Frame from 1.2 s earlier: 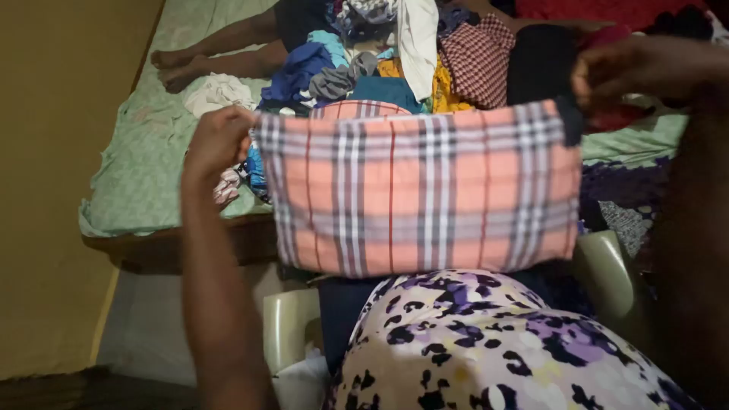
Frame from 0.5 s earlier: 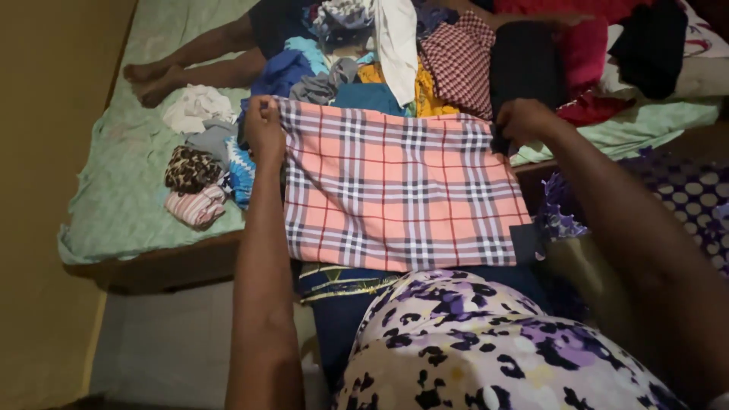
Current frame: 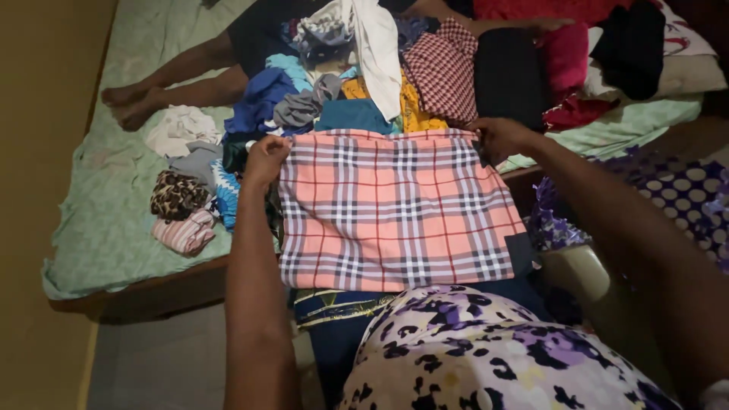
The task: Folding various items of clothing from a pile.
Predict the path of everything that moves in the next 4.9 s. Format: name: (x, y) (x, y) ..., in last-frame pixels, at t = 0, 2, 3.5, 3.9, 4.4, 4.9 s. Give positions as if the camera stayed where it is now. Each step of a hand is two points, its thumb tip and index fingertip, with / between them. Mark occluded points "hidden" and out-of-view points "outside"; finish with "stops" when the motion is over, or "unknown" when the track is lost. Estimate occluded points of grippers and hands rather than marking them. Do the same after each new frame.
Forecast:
pink plaid garment: (395, 211) (376, 195) (386, 230) (389, 232) stops
left hand: (292, 143)/(290, 145) (140, 174)/(135, 157) (309, 212)/(301, 182) (374, 235)/(354, 198) (321, 214)/(311, 214) (299, 237)/(298, 220)
right hand: (485, 149)/(468, 136) (515, 54)/(511, 43) (453, 172)/(457, 156) (410, 225)/(403, 179) (442, 169)/(440, 161) (457, 177)/(453, 160)

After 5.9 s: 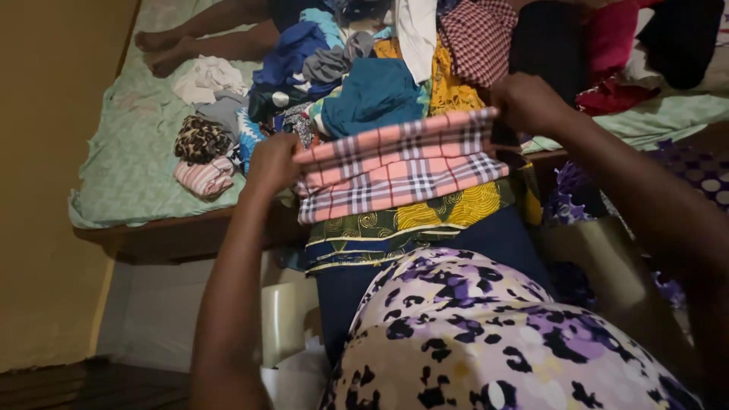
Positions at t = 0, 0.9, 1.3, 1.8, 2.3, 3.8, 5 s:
pink plaid garment: (401, 165) (411, 184) (411, 183) (403, 161) (399, 207) (412, 196) (385, 202)
left hand: (293, 160)/(295, 153) (386, 176)/(379, 151) (362, 196)/(357, 186) (323, 176)/(321, 168) (335, 216)/(333, 205) (419, 182)/(419, 158) (460, 205)/(434, 156)
right hand: (499, 114)/(501, 109) (423, 168)/(419, 143) (479, 167)/(484, 156) (496, 141)/(496, 123) (524, 170)/(507, 166) (496, 164)/(493, 152) (485, 142)/(500, 130)

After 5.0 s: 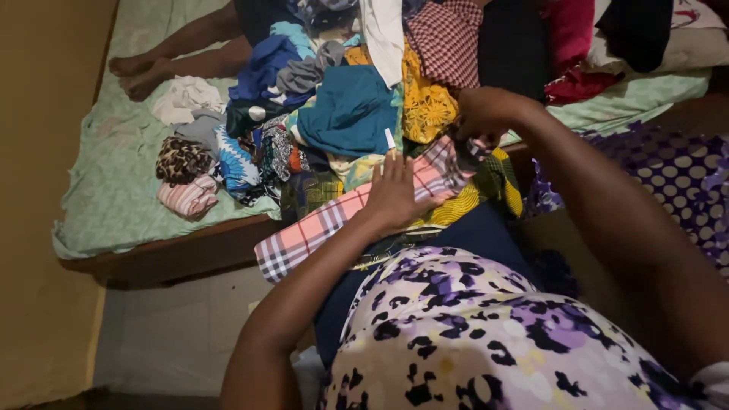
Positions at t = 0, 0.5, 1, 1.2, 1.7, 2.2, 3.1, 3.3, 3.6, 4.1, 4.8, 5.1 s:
pink plaid garment: (370, 205) (366, 206) (365, 227) (366, 225) (366, 226) (367, 226) (387, 203) (390, 202) (400, 202) (398, 206) (388, 215) (387, 219)
left hand: (443, 202)/(414, 156) (445, 212)/(425, 162) (414, 191)/(408, 177) (404, 180)/(397, 183) (408, 187)/(402, 180) (408, 191)/(398, 194) (456, 222)/(446, 165) (455, 221)/(442, 171) (399, 163)/(403, 159) (432, 172)/(431, 159) (435, 192)/(444, 184) (404, 192)/(412, 188)
right hand: (462, 139)/(476, 127) (459, 144)/(466, 128) (409, 158)/(408, 153) (412, 145)/(412, 147) (425, 160)/(426, 161) (422, 187)/(427, 172) (468, 154)/(479, 141) (468, 150)/(472, 136) (474, 151)/(474, 145) (459, 147)/(460, 134) (416, 178)/(414, 148) (402, 177)/(403, 168)

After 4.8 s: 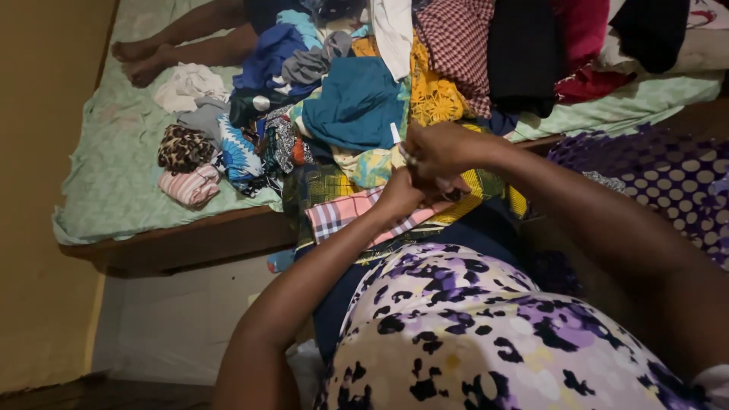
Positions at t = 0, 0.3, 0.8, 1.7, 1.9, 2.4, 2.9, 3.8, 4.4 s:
pink plaid garment: (390, 212) (388, 216) (387, 210) (393, 210) (421, 197) (425, 191) (410, 208) (401, 121) (389, 119)
left hand: (437, 190)/(446, 183) (406, 189)/(415, 185) (391, 177)/(395, 181) (406, 196)/(402, 199) (428, 190)/(431, 183) (401, 192)/(387, 183) (392, 204)/(384, 193) (392, 118)/(396, 107) (372, 120)/(364, 101)
right hand: (420, 176)/(418, 145) (405, 174)/(406, 165) (399, 156)/(399, 150) (406, 184)/(432, 181) (440, 169)/(454, 154) (444, 161)/(453, 125) (407, 189)/(407, 151) (410, 131)/(422, 75) (412, 123)/(419, 75)

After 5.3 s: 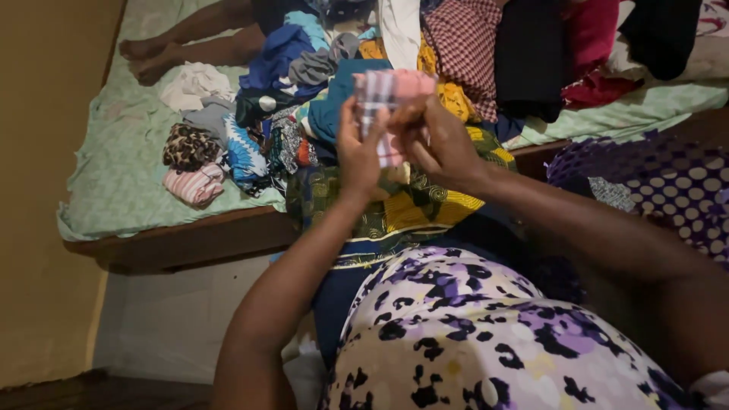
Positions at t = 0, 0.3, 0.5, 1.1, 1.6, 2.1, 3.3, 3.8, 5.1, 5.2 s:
pink plaid garment: (394, 112) (421, 119) (413, 117) (418, 148) (406, 149) (395, 149) (403, 172) (404, 177) (537, 51) (541, 47)
left hand: (383, 112)/(367, 93) (380, 122)/(386, 98) (380, 119)/(388, 99) (393, 123)/(401, 114) (376, 111)/(369, 95) (397, 121)/(382, 100) (388, 119)/(384, 142) (401, 132)/(388, 145) (513, 81)/(491, 58) (519, 78)/(497, 49)
right hand: (409, 128)/(410, 118) (380, 177)/(370, 114) (390, 157)/(375, 92) (442, 74)/(412, 115) (403, 132)/(398, 131) (397, 131)/(388, 130) (403, 119)/(400, 130) (402, 115)/(401, 132) (554, 46)/(569, 21) (555, 49)/(568, 27)

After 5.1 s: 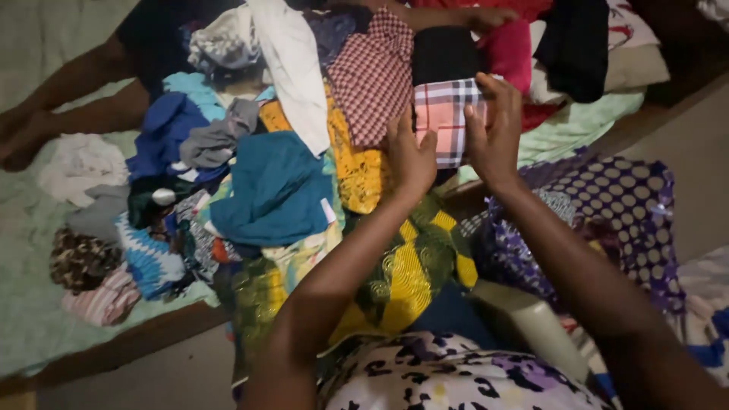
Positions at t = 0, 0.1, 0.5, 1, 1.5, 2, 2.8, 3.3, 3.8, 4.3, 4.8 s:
pink plaid garment: (451, 121) (456, 108) (448, 94) (447, 96) (436, 85) (449, 92) (467, 102) stops
teal garment: (273, 190) (273, 190) (273, 190) (273, 190) (273, 190) (273, 190) (273, 190) (259, 169) (266, 154) (261, 224) (264, 241)
left hand: (434, 128)/(407, 101) (439, 123)/(412, 91) (440, 128)/(428, 95) (431, 130)/(420, 94) (437, 128)/(408, 99) (448, 137)/(434, 97) (330, 177)/(325, 166) (253, 182)/(249, 164) (228, 191)/(234, 181) (236, 250)/(249, 207) (235, 256)/(217, 217)
right hand: (470, 105)/(483, 76) (473, 99)/(484, 73) (449, 105)/(462, 76) (452, 117)/(474, 89) (454, 109)/(460, 82) (455, 116)/(459, 88) (366, 211)/(356, 188) (311, 248)/(299, 222) (299, 234)/(298, 181) (286, 289)/(262, 227) (309, 308)/(281, 262)

